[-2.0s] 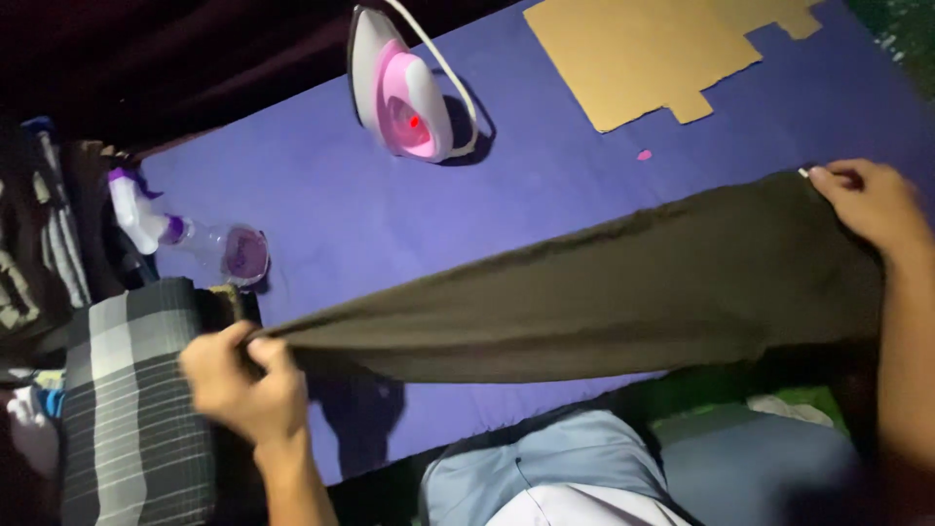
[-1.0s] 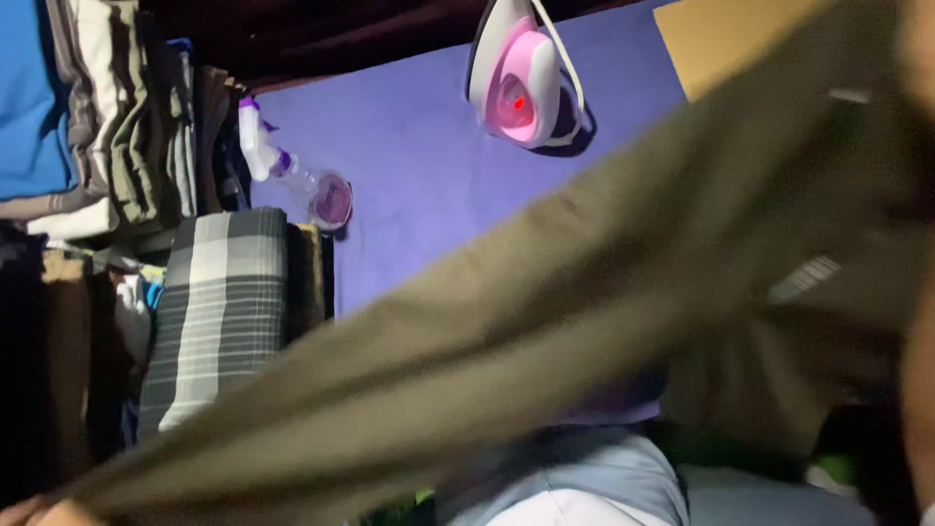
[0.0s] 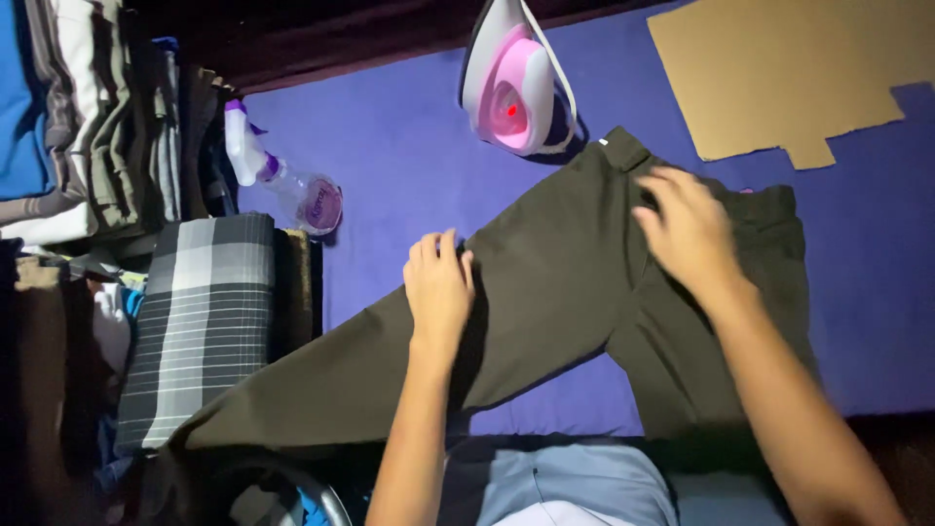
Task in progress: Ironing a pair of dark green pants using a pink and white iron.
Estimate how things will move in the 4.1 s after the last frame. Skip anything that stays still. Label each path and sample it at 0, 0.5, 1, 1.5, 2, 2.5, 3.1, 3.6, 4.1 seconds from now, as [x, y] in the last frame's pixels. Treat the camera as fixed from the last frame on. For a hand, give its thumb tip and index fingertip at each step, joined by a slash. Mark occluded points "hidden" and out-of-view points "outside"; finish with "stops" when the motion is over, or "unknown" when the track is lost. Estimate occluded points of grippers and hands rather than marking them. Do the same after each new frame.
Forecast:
dark green pants: [562, 292] [530, 290] stops
pink and white iron: [510, 82] [510, 82] [512, 79] [582, 239] [567, 206] [585, 255] [592, 216] [623, 222] [618, 250]
left hand: [472, 255]/[457, 239] [453, 238]/[447, 244] stops
right hand: [640, 215]/[647, 186] [575, 208]/[570, 169] [513, 109]/[548, 67] [590, 254]/[541, 231] [549, 211]/[517, 180] [580, 313]/[541, 277] [548, 221]/[547, 185] [573, 191]/[602, 159] [574, 218]/[603, 188]

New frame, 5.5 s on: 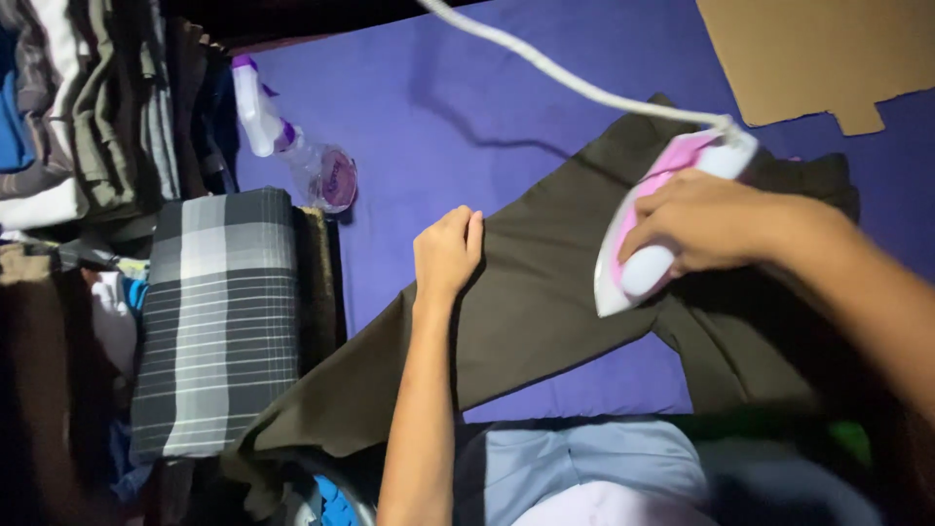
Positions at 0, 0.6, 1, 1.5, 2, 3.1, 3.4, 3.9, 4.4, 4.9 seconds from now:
pink and white iron: [668, 219] [628, 180] [650, 222] [634, 159] [742, 273] [691, 210] [702, 234] [644, 196] [641, 237] [634, 247]
right hand: [672, 283]/[614, 261] [581, 193]/[560, 159] [601, 219]/[588, 176] [599, 125]/[611, 79] [723, 210]/[726, 152] [674, 164]/[675, 116] [677, 187]/[676, 135] [618, 162]/[609, 110] [612, 252]/[563, 221] [648, 290]/[572, 280]

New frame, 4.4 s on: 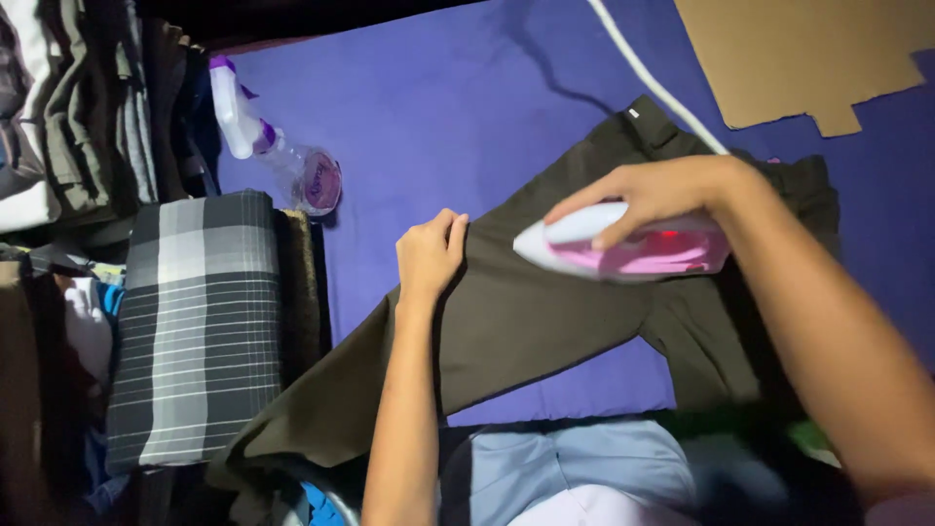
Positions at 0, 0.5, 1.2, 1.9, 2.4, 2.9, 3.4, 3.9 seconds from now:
pink and white iron: [625, 241] [619, 252] [616, 238] [592, 209] [608, 184] [627, 226] [504, 71] [469, 34]
right hand: [596, 257]/[548, 226] [633, 295]/[558, 285] [587, 258]/[536, 215] [560, 176]/[550, 129] [576, 141]/[589, 99] [597, 179]/[612, 131] [495, 41]/outside [494, 62]/[527, 1]

